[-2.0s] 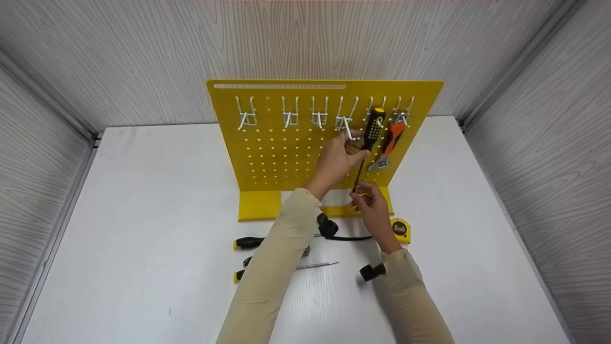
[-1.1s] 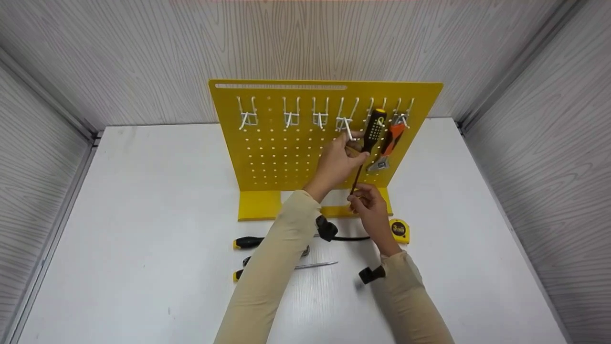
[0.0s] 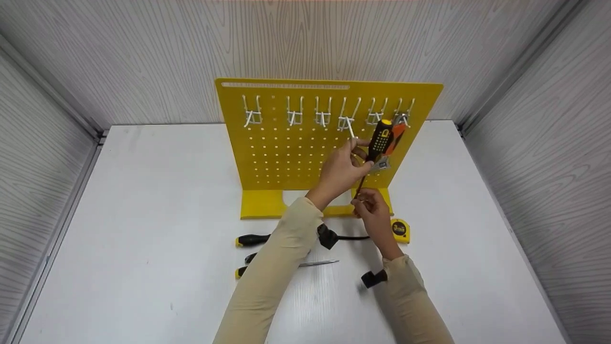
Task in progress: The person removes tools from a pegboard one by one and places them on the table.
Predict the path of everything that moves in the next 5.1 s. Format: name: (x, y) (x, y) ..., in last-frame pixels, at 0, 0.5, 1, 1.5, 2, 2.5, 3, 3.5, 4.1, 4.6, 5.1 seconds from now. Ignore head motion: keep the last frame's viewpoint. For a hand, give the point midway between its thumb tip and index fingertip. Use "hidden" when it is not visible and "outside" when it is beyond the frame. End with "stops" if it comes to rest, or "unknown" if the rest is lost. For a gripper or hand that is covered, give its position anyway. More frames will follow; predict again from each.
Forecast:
black and yellow screwdriver with dotted handle: (372, 157) (378, 163) (374, 175) (375, 176) (374, 176) (366, 180) (360, 188) (347, 193) (345, 200) (349, 205) (354, 207)
left hand: (367, 149) (373, 157) (371, 169) (371, 170) (368, 172) (361, 172) (352, 172) (332, 173) (319, 186) (317, 196) (321, 204)
right hand: (352, 192) (351, 196) (345, 198) (343, 198) (345, 200) (347, 205) (354, 208) (355, 212) (368, 213) (376, 210) (387, 206)

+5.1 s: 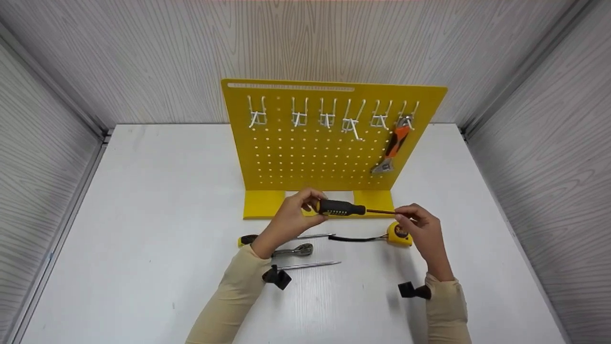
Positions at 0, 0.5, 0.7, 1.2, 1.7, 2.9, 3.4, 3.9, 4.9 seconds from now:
black and yellow screwdriver with dotted handle: (357, 209) (363, 216) (368, 219) (376, 229) (374, 239) (368, 251) stops
left hand: (324, 206) (331, 215) (334, 219) (342, 228) (342, 238) (334, 247) (333, 250) (334, 248) (330, 226)
right hand: (390, 208) (398, 210) (402, 212) (408, 221) (404, 232) (398, 247) (399, 249) (400, 248) (412, 238)

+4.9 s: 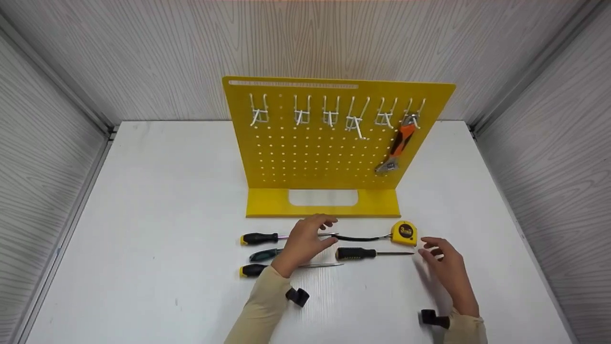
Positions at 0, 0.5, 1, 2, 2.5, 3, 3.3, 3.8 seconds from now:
left hand: (333, 225) (337, 197) (347, 179) (364, 163) (374, 158) (377, 150) (380, 150) (383, 150)
right hand: (417, 239) (426, 226) (425, 212) (409, 192) (392, 183) (384, 178) (383, 175) (383, 169)

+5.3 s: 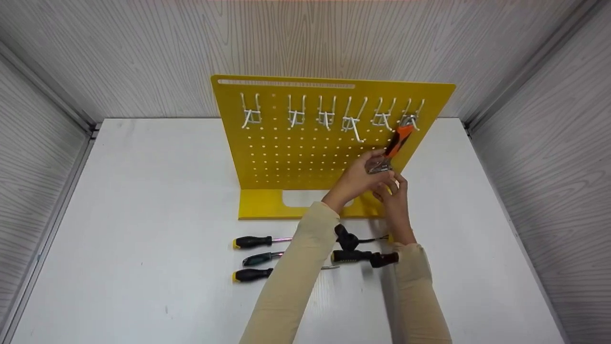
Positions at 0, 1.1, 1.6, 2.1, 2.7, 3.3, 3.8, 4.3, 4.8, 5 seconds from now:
orange and black adjustable wrench: (395, 144) (395, 148) (396, 152) (399, 157) (400, 160) (404, 166) (404, 172) (397, 177) (392, 179) (391, 181)
left hand: (384, 157) (383, 157) (386, 158) (392, 153) (393, 157) (399, 163) (399, 164) (393, 164) (387, 168) (386, 170)
right hand: (382, 172) (377, 173) (379, 181) (383, 187) (382, 189) (393, 197) (396, 201) (394, 202) (385, 203) (386, 204)

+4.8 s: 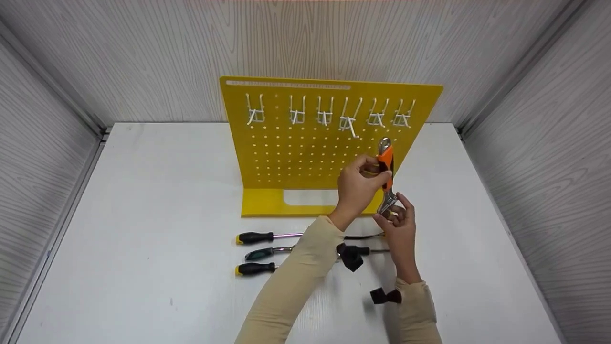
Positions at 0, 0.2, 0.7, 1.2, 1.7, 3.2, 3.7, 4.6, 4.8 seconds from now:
orange and black adjustable wrench: (387, 175) (386, 176) (385, 186) (384, 198) (378, 207) (375, 243) (376, 254) (376, 263) (377, 265)
left hand: (382, 164) (381, 167) (375, 173) (365, 187) (358, 198) (349, 240) (348, 251) (349, 259) (349, 260)
right hand: (382, 198) (382, 199) (390, 203) (395, 208) (398, 213) (403, 238) (403, 249) (405, 258) (405, 259)

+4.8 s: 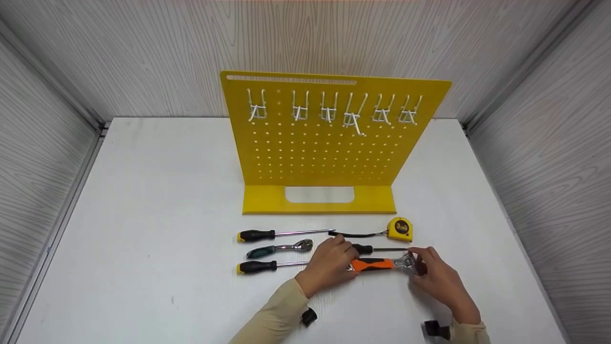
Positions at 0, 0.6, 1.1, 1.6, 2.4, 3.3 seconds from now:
left hand: (352, 259) (353, 263) (352, 265) (351, 262) (352, 257) (317, 239)
right hand: (409, 258) (407, 261) (406, 263) (405, 263) (408, 255) (397, 236)

